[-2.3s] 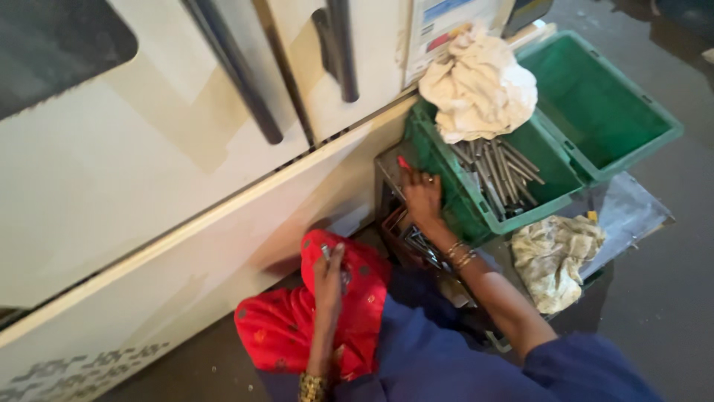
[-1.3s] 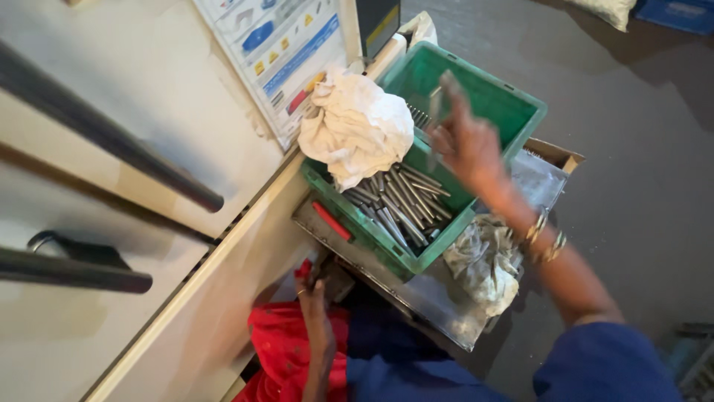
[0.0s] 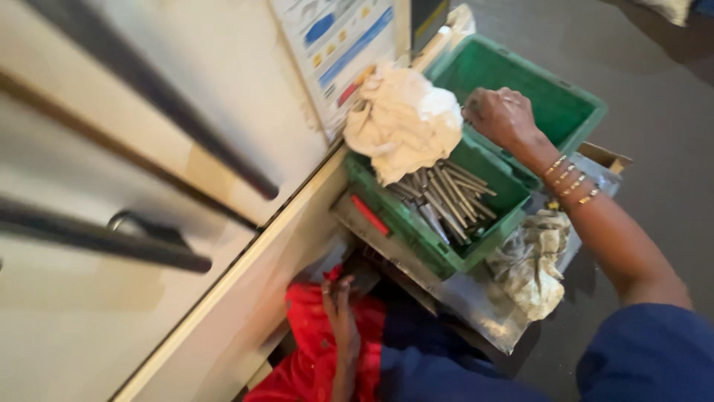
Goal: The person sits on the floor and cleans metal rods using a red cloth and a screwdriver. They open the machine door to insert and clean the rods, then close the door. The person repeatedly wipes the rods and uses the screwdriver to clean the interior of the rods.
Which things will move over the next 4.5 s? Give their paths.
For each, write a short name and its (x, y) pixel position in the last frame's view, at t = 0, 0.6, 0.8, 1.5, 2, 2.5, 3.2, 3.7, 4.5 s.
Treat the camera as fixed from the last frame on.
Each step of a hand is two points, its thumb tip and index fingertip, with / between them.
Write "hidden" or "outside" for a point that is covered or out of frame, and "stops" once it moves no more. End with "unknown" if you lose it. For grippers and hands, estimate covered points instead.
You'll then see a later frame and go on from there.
white rag: (403, 121) (403, 121) (389, 122) (392, 133) (376, 146) (365, 153) stops
small metal tool with red cloth: (334, 276) (274, 356) (272, 375) (263, 370) (268, 369) (271, 368) stops
left hand: (341, 288)/(338, 276) (292, 353)/(281, 351) (289, 369)/(277, 369) (281, 364)/(274, 365) (267, 366)/(269, 362) (267, 367)/(272, 364) (272, 365)/(278, 356) stops
right hand: (468, 114)/(476, 110) (396, 160)/(404, 154) (376, 152)/(378, 111) (380, 102)/(386, 99) (370, 109)/(378, 106) (372, 109)/(393, 117) (394, 172)/(413, 171) (397, 185)/(404, 186) (375, 134)/(381, 68)

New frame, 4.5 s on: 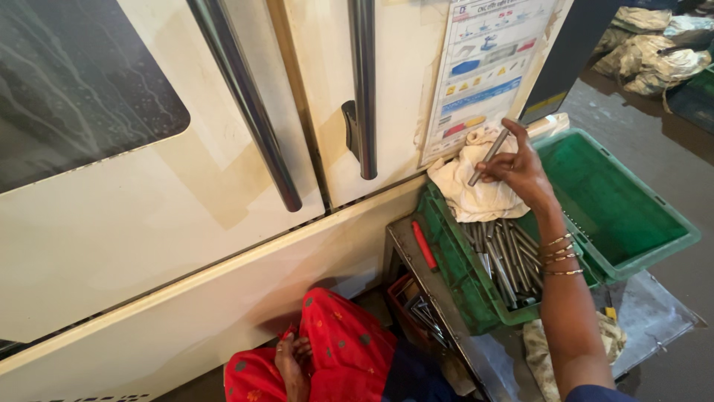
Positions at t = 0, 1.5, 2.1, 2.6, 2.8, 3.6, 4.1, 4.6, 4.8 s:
small metal tool with red cloth: (290, 335) (290, 337) (288, 335) (257, 278) (227, 236) (283, 115) (283, 106) (274, 103) (267, 105)
steel rod: (489, 156) (475, 149) (479, 227) hidden hidden hidden hidden hidden hidden
left hand: (288, 329)/(291, 333) (288, 335)/(292, 338) (289, 332)/(293, 329) (268, 281)/(265, 273) (251, 242)/(235, 229) (270, 91)/(285, 117) (285, 106)/(296, 126) (284, 111)/(292, 117) (282, 112)/(284, 122)
right hand: (481, 168)/(507, 120) (478, 148)/(464, 142) (474, 216)/(484, 221) (466, 226)/(468, 234) (467, 226)/(477, 232) (478, 169)/(488, 162) (478, 158)/(486, 154) (475, 164)/(485, 156) (474, 164)/(485, 158)

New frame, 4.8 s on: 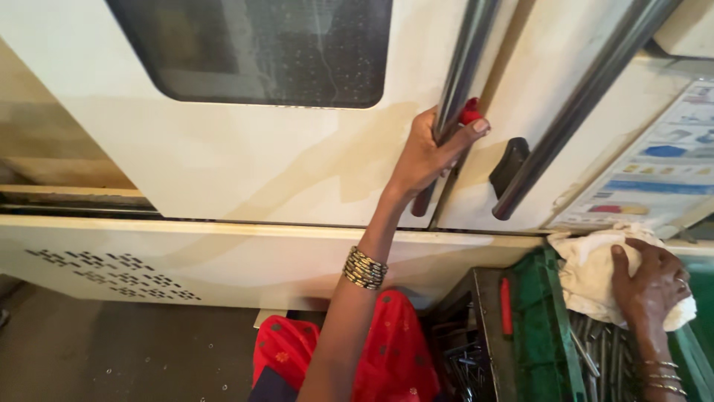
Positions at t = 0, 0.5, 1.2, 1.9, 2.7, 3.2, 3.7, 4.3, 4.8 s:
white rag: (611, 275) (609, 275) (604, 273) (604, 274) (603, 273) (603, 274) (601, 273) stops
left hand: (485, 127)/(472, 135) (483, 128)/(465, 140) (480, 126)/(471, 131) (481, 127)/(476, 119) (482, 126)/(475, 115) (482, 127)/(475, 112) (482, 128)/(476, 114) (480, 130)/(475, 119) (480, 131)/(473, 126)

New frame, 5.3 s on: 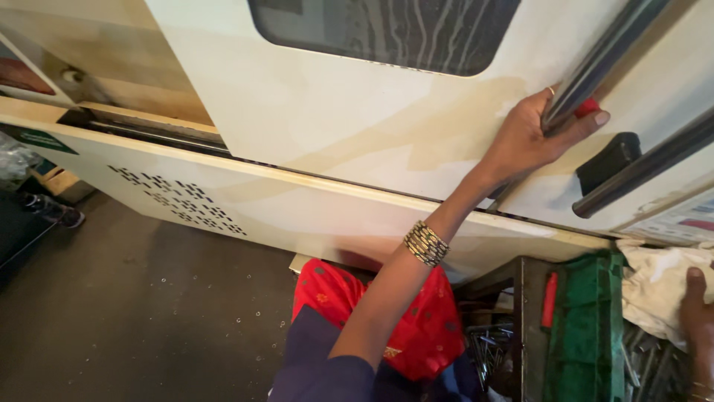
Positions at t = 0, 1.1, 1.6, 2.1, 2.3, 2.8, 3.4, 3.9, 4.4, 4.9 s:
white rag: (666, 293) (659, 287) (661, 293) (667, 294) (670, 295) (677, 305) (678, 303) (683, 302) stops
small metal tool with red cloth: (587, 106) (594, 111) (593, 117) (590, 117) (588, 116) (583, 121) (586, 118) (590, 119) stops
left hand: (602, 123)/(587, 119) (603, 125)/(595, 120) (601, 132)/(602, 118) (598, 133)/(593, 124) (595, 132)/(593, 122) (590, 134)/(589, 122) (595, 131)/(589, 122) (603, 130)/(593, 127) (601, 132)/(588, 133) (603, 129)/(590, 132)
right hand: (688, 270)/(694, 291) (681, 258)/(681, 275) (679, 260)/(682, 272) unknown

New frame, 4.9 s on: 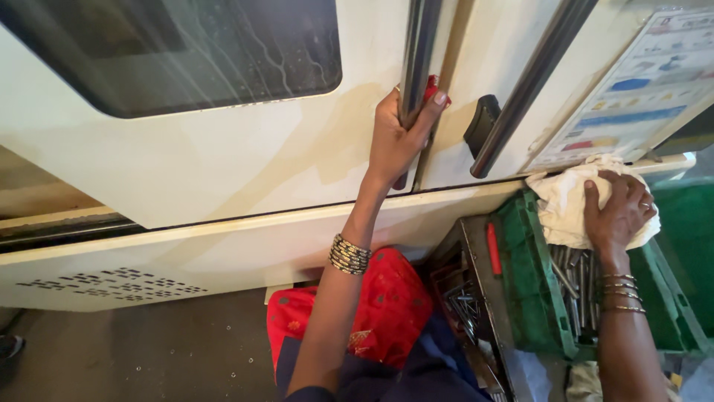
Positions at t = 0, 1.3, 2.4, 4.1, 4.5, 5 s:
sliding machine door with window: (218, 117) (218, 117) (187, 118) (42, 177) outside outside
white rag: (583, 203) (588, 202) (591, 207) (550, 211) stops
small metal tool with red cloth: (433, 89) (429, 82) (377, 92) hidden hidden hidden
left hand: (442, 96)/(438, 100) (437, 84)/(435, 100) (381, 88)/(383, 94) (117, 40)/(118, 71) (28, 50)/(49, 61) outside
right hand: (588, 188)/(602, 183) (587, 184)/(601, 177) (592, 191)/(603, 184) (490, 187)/(490, 178) (325, 142)/(322, 136) outside/(287, 1)

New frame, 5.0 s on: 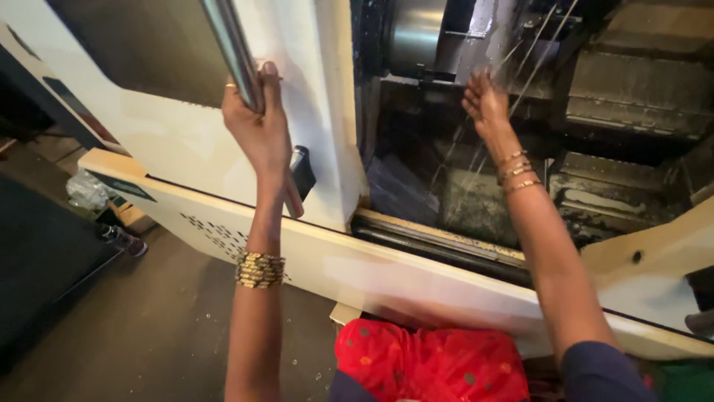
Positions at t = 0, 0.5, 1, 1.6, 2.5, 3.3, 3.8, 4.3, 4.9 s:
sliding machine door with window: (190, 112) (194, 104) (194, 104) (194, 104) (194, 104) (194, 104) (194, 104) (313, 132) (388, 157)
small metal tool with red cloth: hidden hidden hidden hidden hidden hidden (276, 105) (283, 105) (402, 132)
steel rod: (466, 36) (463, 36) (467, 38) (486, 37) (480, 36) (481, 35) (477, 50) stops
left hand: (270, 68)/(270, 78) (264, 69)/(265, 78) (266, 70)/(267, 82) (268, 69)/(268, 90) (260, 73)/(258, 95) (263, 69)/(261, 93) (266, 88)/(274, 102) (276, 92)/(283, 106) (415, 131)/(414, 139)
right hand: (484, 69)/(469, 75) (470, 35)/(464, 46) (477, 33)/(471, 42) (493, 32)/(488, 39) (489, 30)/(483, 35) (490, 26)/(484, 33) (470, 163)/(463, 157) outside outside

